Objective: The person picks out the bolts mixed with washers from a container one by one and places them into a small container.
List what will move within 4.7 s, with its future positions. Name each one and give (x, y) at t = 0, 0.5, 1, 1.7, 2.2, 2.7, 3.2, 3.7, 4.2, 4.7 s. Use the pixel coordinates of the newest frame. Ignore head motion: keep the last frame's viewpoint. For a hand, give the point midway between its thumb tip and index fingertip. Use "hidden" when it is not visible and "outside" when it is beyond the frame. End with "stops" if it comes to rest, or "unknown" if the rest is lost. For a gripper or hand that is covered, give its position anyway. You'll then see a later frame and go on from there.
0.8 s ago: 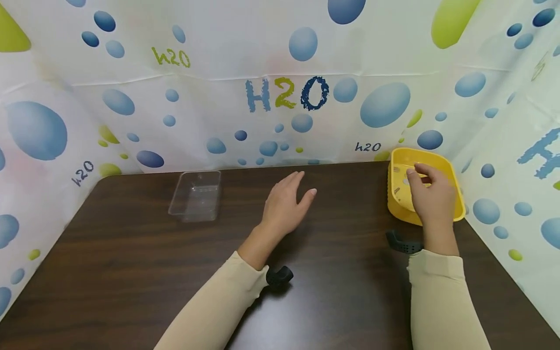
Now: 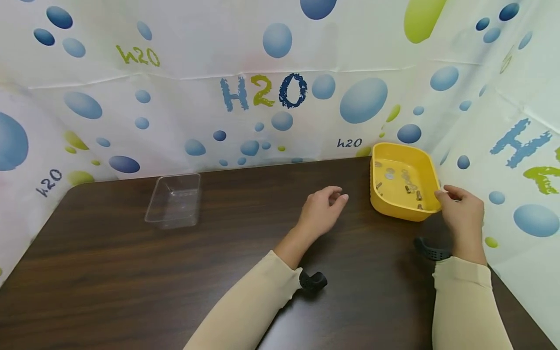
yellow plastic tub: (405, 181) (402, 183) (389, 186) (366, 188) (348, 187) (331, 186) (312, 185) (300, 182) stops
left hand: (339, 192) (351, 195) (357, 199) (338, 205) (320, 206) (303, 206) (285, 204) (272, 201) stops
right hand: (437, 187) (428, 196) (414, 196) (392, 192) (373, 191) (357, 189) (337, 186) (324, 183) stops

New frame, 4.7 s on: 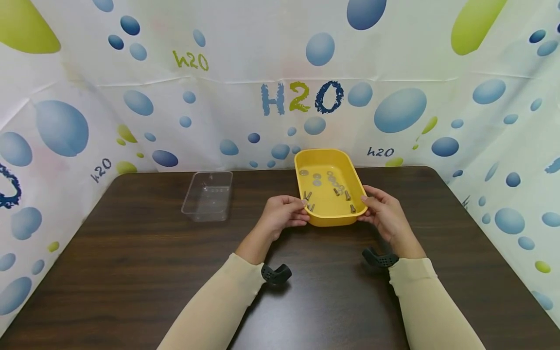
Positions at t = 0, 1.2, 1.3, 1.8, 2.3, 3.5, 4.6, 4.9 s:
left hand: (300, 203) (280, 195) (270, 193) (212, 186) (197, 188) (300, 198) stops
right hand: (355, 191) (360, 186) (362, 183) (333, 179) (316, 179) (303, 205) stops

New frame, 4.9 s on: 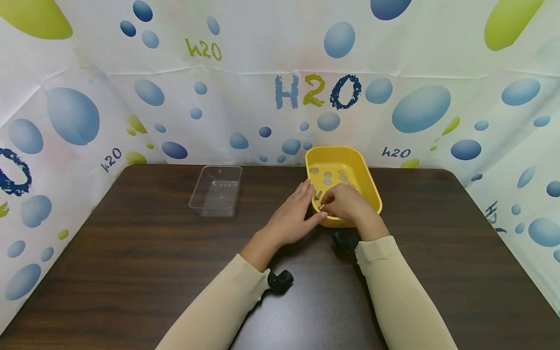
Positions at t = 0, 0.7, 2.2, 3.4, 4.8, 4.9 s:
small clear plastic container: (216, 191) (216, 191) (216, 191) (216, 191) (228, 191) (229, 191)
small metal bolt: (321, 207) (320, 204) (320, 191) (313, 182) (229, 189) (228, 191)
right hand: (313, 207) (314, 206) (317, 192) (308, 185) (226, 191) (224, 193)

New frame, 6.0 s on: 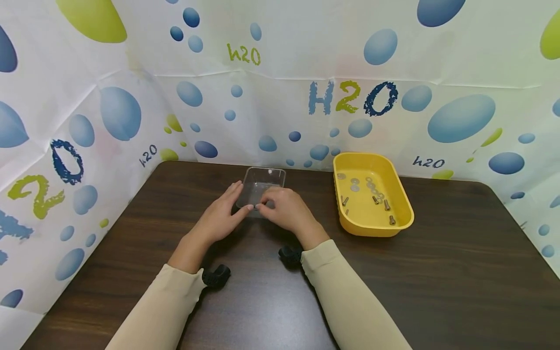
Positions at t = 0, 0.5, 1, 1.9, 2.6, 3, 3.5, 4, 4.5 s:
right hand: (252, 205) (252, 206) (252, 207) (251, 206) (265, 189) (317, 175) (345, 182) (344, 191) (342, 196)

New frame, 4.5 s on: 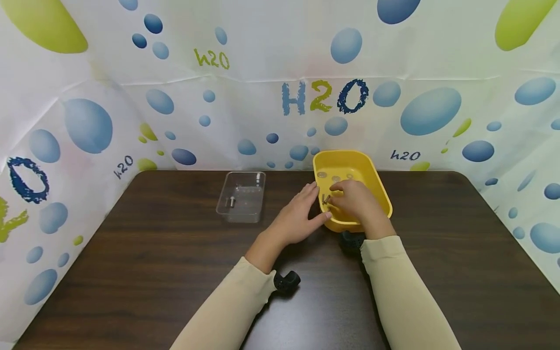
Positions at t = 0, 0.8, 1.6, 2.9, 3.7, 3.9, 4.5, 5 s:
small metal bolt: (327, 198) (328, 200) (327, 201) (330, 190) (332, 186) (330, 186) (321, 185) (310, 186)
right hand: (322, 195) (321, 203) (325, 205) (322, 192) (324, 187) (322, 187) (313, 187) (301, 188)

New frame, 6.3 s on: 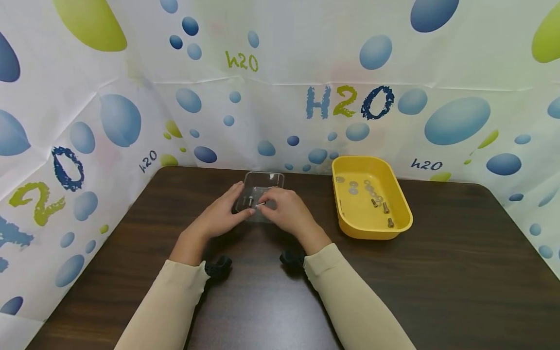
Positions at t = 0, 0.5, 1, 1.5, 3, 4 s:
right hand: (252, 205) (252, 207) (251, 213) (251, 214) (266, 193) (337, 191)

